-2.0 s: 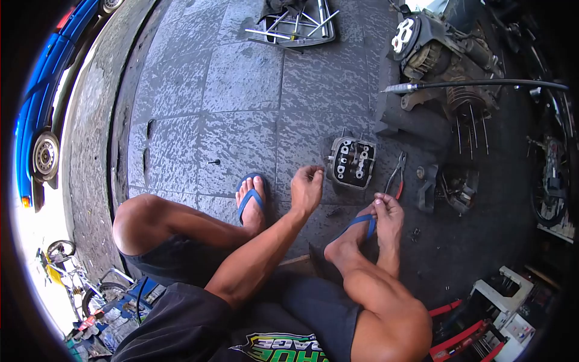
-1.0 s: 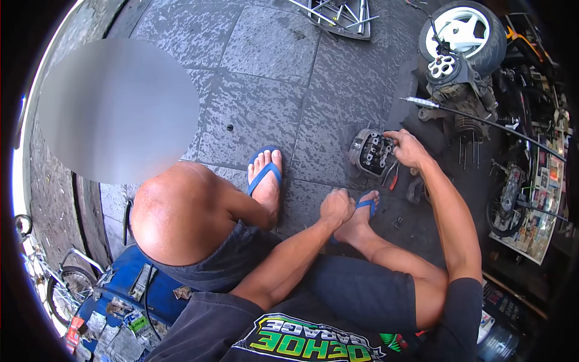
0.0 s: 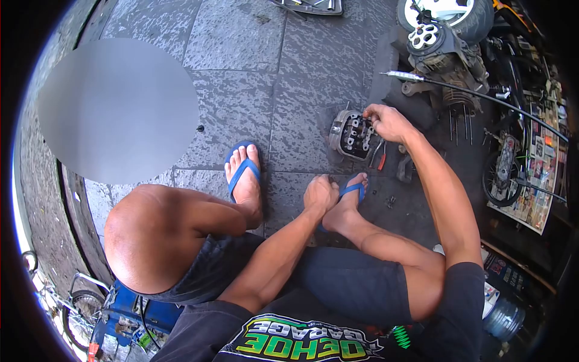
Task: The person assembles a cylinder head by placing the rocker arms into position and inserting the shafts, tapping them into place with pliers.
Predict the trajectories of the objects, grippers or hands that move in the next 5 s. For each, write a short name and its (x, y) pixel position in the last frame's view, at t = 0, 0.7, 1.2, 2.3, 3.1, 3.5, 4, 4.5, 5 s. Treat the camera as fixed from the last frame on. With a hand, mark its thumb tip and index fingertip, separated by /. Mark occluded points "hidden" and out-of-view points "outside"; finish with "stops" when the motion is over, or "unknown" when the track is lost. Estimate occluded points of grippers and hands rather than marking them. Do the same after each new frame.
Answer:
short steel rocker shaft: hidden hidden (383, 140) (370, 136) stops
left hand: (333, 180)/(329, 180) (329, 181)/(324, 181) (325, 181)/(320, 181) (322, 182)/(317, 182) stops
right hand: (378, 118)/(368, 114) (382, 122)/(367, 114) (384, 137)/(382, 141) (371, 135)/(367, 144) (367, 143)/(368, 136) (373, 138)/(367, 138) (368, 144)/(366, 139) (371, 138)/(367, 144) (373, 138)/(367, 147)

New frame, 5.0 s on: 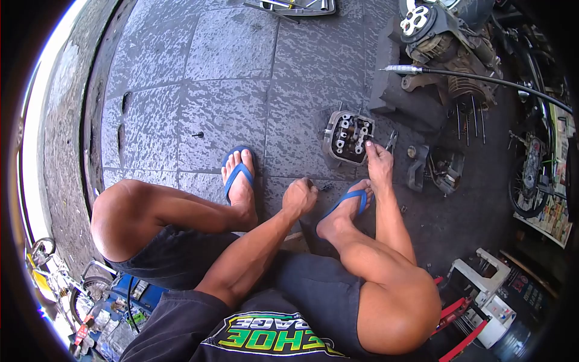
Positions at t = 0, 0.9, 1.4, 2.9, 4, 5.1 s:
right hand: (369, 139)/(364, 150) (368, 140)/(363, 144) (368, 142)/(364, 140) (384, 158)/(382, 154) (376, 135)/(372, 141) (377, 136)/(371, 145)

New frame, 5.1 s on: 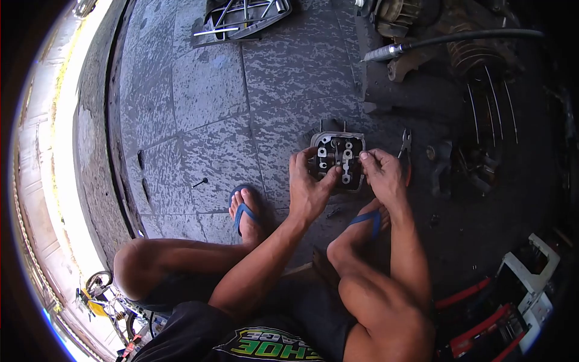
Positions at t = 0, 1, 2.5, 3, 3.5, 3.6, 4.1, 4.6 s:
L-shaped hex key: hidden hidden (379, 281) (388, 244) (395, 176) (389, 173) (388, 170) (382, 168)
left hand: (337, 168)/(315, 149) (332, 166)/(312, 146) (357, 165)/(362, 150) (348, 174)/(352, 162) (365, 181)/(370, 165) (364, 180)/(370, 165) (370, 183)/(374, 177) (371, 178)/(373, 172)
right hand: (365, 149)/(363, 159) (368, 160)/(367, 154) (349, 272)/(354, 272) (377, 283)/(383, 279) (398, 178)/(395, 173) (390, 175)/(387, 170) (389, 171)/(385, 168) (405, 162)/(389, 172)

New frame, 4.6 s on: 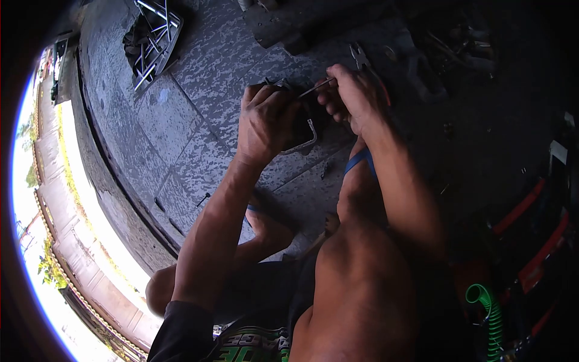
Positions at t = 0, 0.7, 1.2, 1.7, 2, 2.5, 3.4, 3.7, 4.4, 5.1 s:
L-shaped hex key: (317, 87) (312, 93) (315, 94) (330, 94) (323, 93) (321, 92) (328, 86) (321, 102) (338, 107) (356, 113)
right hand: (333, 63)/(323, 85) (331, 76)/(321, 77) (323, 76)/(322, 72) (362, 73)/(346, 68) (361, 59)/(340, 59) (325, 73)/(314, 60) (335, 68)/(322, 64) (327, 83)/(322, 79) (319, 89)/(320, 88) (366, 98)/(371, 95)

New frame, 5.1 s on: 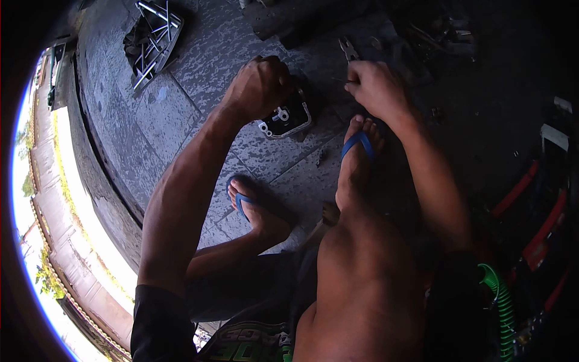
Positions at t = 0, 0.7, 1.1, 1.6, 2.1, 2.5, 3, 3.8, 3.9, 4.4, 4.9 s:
L-shaped hex key: (344, 82) (438, 185) (412, 205) stops
metal rocker arm: (436, 114) (436, 114) (436, 114) (439, 116) (454, 139) (445, 146) (444, 148) (445, 158) (444, 160) (440, 160) (438, 160)
left hand: (291, 83)/(284, 79) (337, 91)/(327, 84) (404, 153)/(390, 137) (332, 164)/(329, 151) (277, 177)/(274, 170) (298, 176)/(293, 169) (291, 180)/(286, 172) (230, 172)/(225, 169) (224, 171)/(218, 168) stops
right hand: (354, 80)/(358, 77) (431, 180)/(429, 181) (421, 190)/(420, 191) (437, 119)/(447, 108) (465, 137)/(455, 122) (473, 151)/(451, 125) (473, 153)/(449, 127) (470, 159)/(451, 139) (469, 160)/(451, 140) (466, 162)/(446, 140) (464, 161)/(444, 139)

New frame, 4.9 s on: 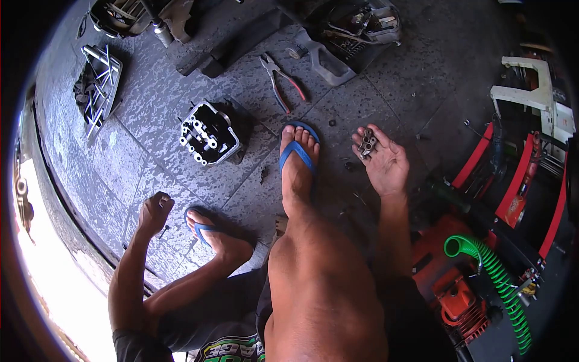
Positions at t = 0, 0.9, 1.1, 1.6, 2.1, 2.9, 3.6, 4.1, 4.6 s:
metal rocker arm: (367, 144) (371, 162) (371, 164) (355, 150) (339, 133) hidden hidden hidden hidden
dark rocker arm: (350, 165) (350, 165) (350, 165) (350, 165) (350, 165) (350, 165) (354, 165) (360, 155) (362, 140)
left hand: (171, 199)/(167, 198) (171, 199)/(168, 198) (173, 198)/(169, 198) (192, 189)/(189, 188) (180, 156)/(193, 154) (203, 173)/(214, 176) (202, 175)/(211, 181) stops
right hand: (396, 138)/(371, 122) (379, 146)/(366, 135) (384, 146)/(366, 133) (360, 124)/(353, 125) (347, 104)/(341, 109) (377, 91)/(375, 93) (345, 170)/(357, 162) (355, 158)/(365, 151) (359, 141)/(367, 135)

